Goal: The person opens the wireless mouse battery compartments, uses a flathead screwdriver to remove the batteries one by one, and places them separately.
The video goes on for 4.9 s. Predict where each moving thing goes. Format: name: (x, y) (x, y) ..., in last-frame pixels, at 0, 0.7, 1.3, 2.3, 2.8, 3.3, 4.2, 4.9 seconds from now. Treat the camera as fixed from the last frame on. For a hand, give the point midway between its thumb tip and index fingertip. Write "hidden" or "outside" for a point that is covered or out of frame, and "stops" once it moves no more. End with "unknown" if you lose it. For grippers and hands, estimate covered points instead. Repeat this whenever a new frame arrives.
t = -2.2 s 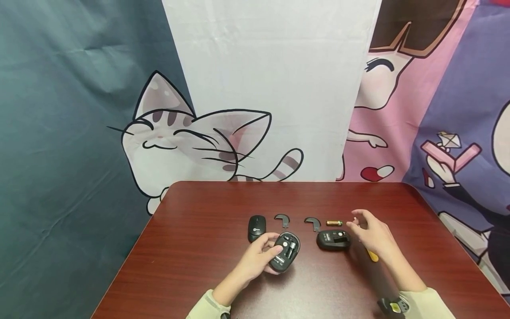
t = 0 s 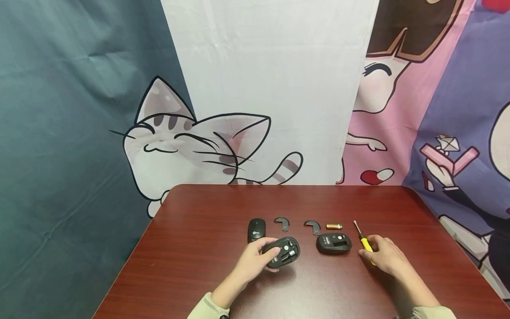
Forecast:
yellow-handled flathead screwdriver: (366, 244) (366, 241) (368, 235) (372, 215) (367, 216) (365, 220) (347, 232) (333, 239)
right hand: (366, 246) (367, 250) (372, 242) (377, 218) (373, 217) (372, 219) (354, 229) (338, 237)

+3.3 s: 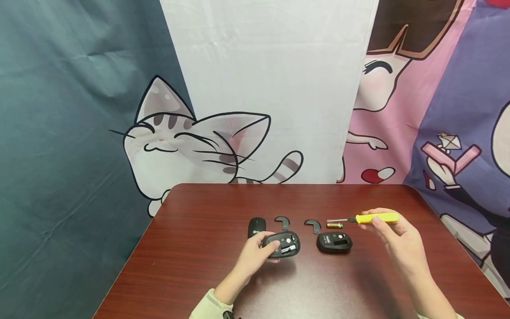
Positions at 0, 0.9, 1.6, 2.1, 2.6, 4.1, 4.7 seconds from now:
yellow-handled flathead screwdriver: (364, 219) (346, 230) (332, 237) (327, 238) (319, 243) (320, 241) (328, 240)
right hand: (373, 218) (354, 228) (338, 236) (330, 237) (321, 244) (324, 242) (338, 237)

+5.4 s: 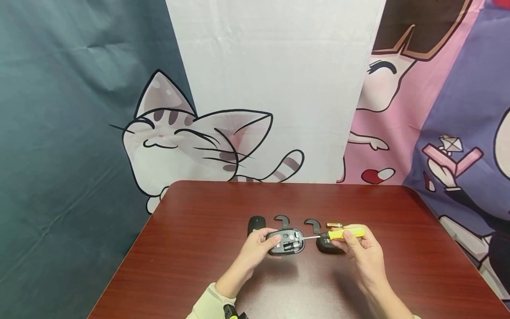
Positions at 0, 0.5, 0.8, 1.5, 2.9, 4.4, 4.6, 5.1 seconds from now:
yellow-handled flathead screwdriver: (335, 234) (344, 231) (351, 229) (348, 226) (362, 229) (368, 241) stops
right hand: (345, 233) (353, 228) (359, 224) (352, 225) (363, 233) (368, 244) stops

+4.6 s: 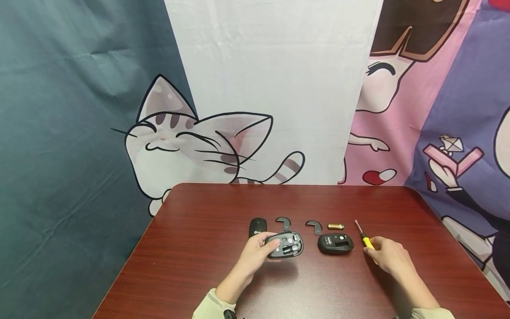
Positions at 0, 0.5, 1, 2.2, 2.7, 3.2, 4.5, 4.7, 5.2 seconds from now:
right hand: (369, 247) (369, 249) (370, 248) (343, 238) (330, 245) (323, 248) (307, 252) stops

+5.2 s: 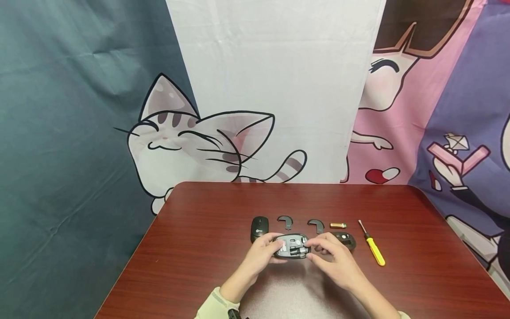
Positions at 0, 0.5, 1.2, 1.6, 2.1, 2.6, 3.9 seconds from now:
black and silver battery: (299, 251) (299, 251) (299, 253) (300, 251) (302, 248) (304, 239) (302, 222)
right hand: (306, 252) (306, 253) (305, 256) (306, 254) (309, 251) (313, 243) (309, 224)

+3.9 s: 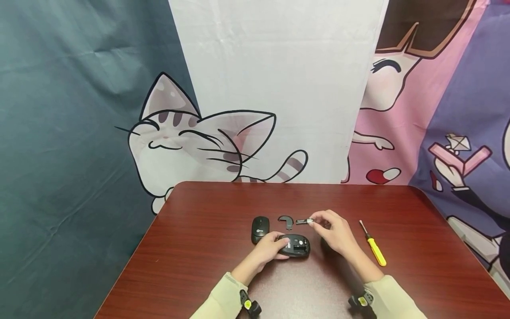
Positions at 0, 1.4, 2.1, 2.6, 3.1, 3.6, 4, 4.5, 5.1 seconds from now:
left hand: (289, 241) (285, 238) (279, 228) (270, 228) (265, 231) unknown

